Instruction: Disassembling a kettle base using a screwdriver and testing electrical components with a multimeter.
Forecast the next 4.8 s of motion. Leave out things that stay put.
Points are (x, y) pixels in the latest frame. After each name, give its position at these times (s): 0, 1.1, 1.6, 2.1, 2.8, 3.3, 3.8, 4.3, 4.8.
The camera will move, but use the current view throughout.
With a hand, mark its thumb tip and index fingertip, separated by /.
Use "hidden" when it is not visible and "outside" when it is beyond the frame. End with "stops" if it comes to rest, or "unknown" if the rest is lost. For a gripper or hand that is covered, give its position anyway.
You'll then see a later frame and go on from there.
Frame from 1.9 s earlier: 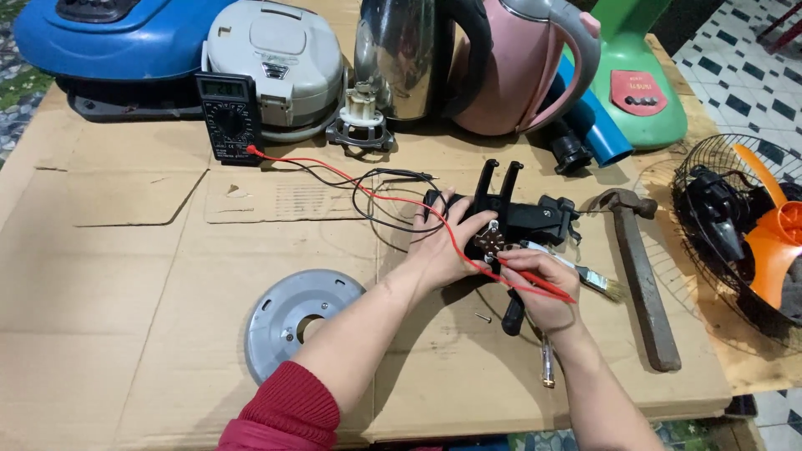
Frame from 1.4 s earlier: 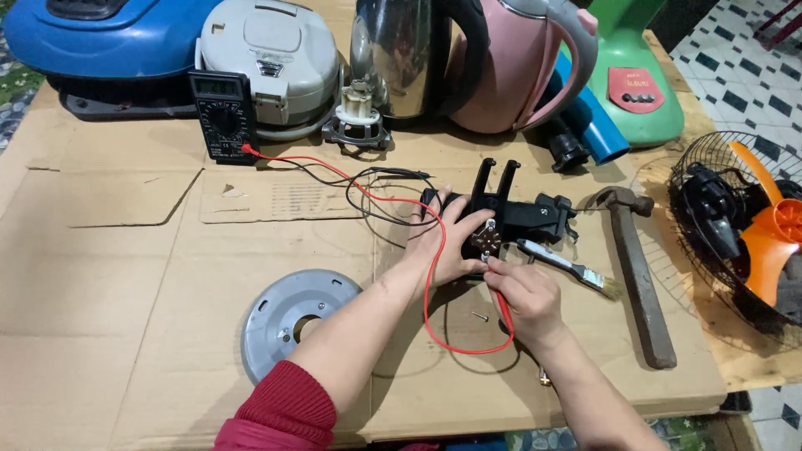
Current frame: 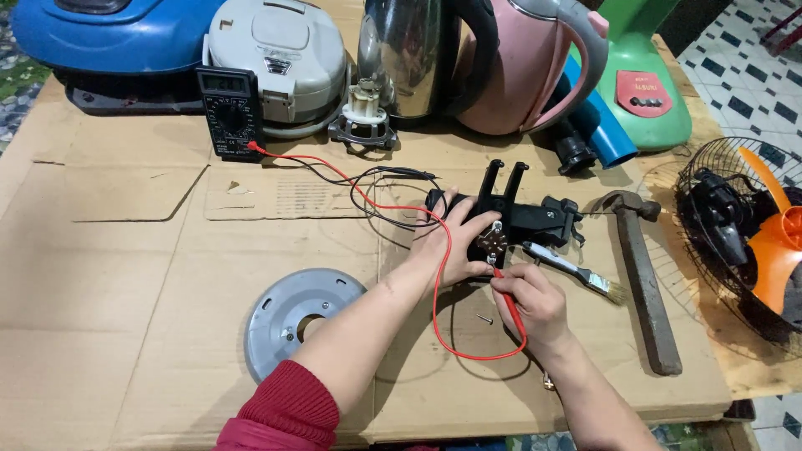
red multimeter probe: (511, 304) (521, 293) (523, 293) (553, 267) (546, 270) (545, 270) (545, 269) (547, 269) (557, 243)
right hand: (494, 279)/(492, 286) (498, 274)/(498, 274) (496, 277)/(497, 274) (520, 254)/(533, 254) (511, 261)/(523, 259) (511, 261)/(523, 260) (514, 261)/(524, 257) (516, 259)/(526, 257) (523, 234)/(537, 235)

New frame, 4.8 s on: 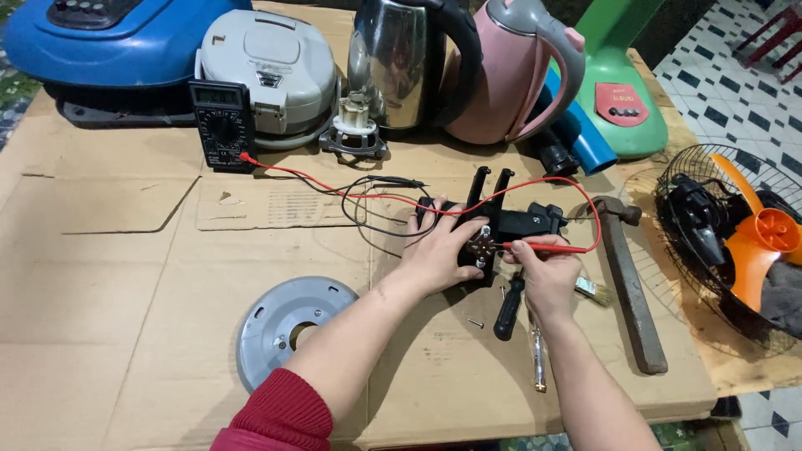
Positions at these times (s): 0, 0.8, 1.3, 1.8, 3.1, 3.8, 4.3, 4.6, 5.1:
red multimeter probe: (543, 248) (542, 246) (543, 247) (543, 248) (541, 250) (539, 249) (537, 250) (538, 250) (532, 232)
right hand: (510, 240)/(523, 240) (516, 238)/(524, 242) (516, 237)/(523, 243) (516, 239)/(523, 244) (508, 243)/(521, 245) (508, 241)/(520, 241) (507, 243)/(518, 241) (506, 243)/(518, 240) (505, 225)/(512, 227)

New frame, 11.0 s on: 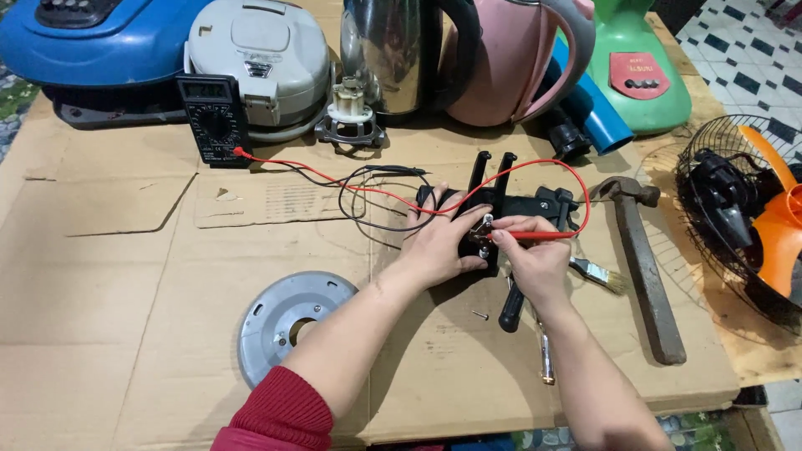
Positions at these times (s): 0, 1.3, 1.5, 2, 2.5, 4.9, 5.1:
red multimeter probe: (529, 236) (529, 227) (530, 226) (566, 211) (641, 128) (511, 157) (511, 157)
right hand: (489, 231)/(504, 235) (491, 227)/(505, 230) (490, 228)/(504, 231) (562, 205)/(554, 201) (619, 139)/(609, 131) unknown

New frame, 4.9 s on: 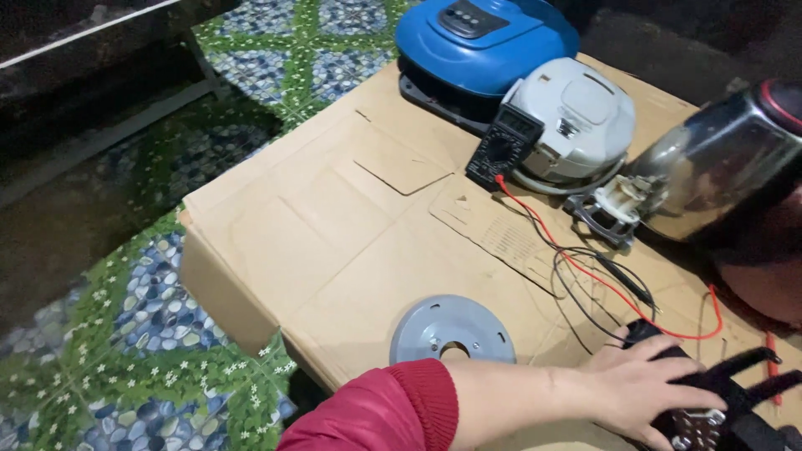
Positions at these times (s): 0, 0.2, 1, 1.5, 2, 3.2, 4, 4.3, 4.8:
black multimeter probe: (625, 281) (625, 281) (625, 283) outside outside (772, 384) stops
left hand: outside/(717, 404) outside/(718, 403) (649, 449)/(682, 389) outside/(712, 412) outside/(716, 412) outside/(705, 405) outside/(710, 408) stops

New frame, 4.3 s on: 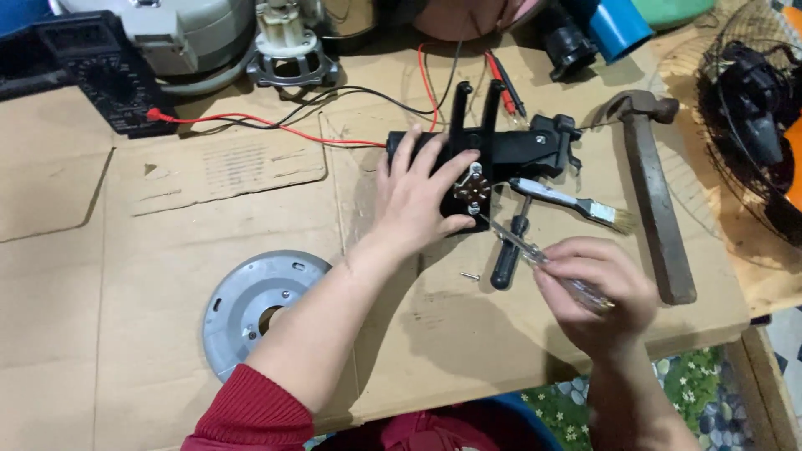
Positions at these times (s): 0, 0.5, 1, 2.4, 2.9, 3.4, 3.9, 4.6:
clear-handled tester screwdriver: (554, 268) (518, 273) (523, 266) (533, 261) (522, 261) (525, 250) (536, 240) (542, 245)
right hand: (528, 265)/(541, 274) (508, 263)/(503, 278) (509, 265)/(507, 274) (503, 262)/(507, 255) (503, 256)/(496, 250) (500, 247)/(502, 238) (506, 237)/(507, 226) (507, 232)/(525, 230)

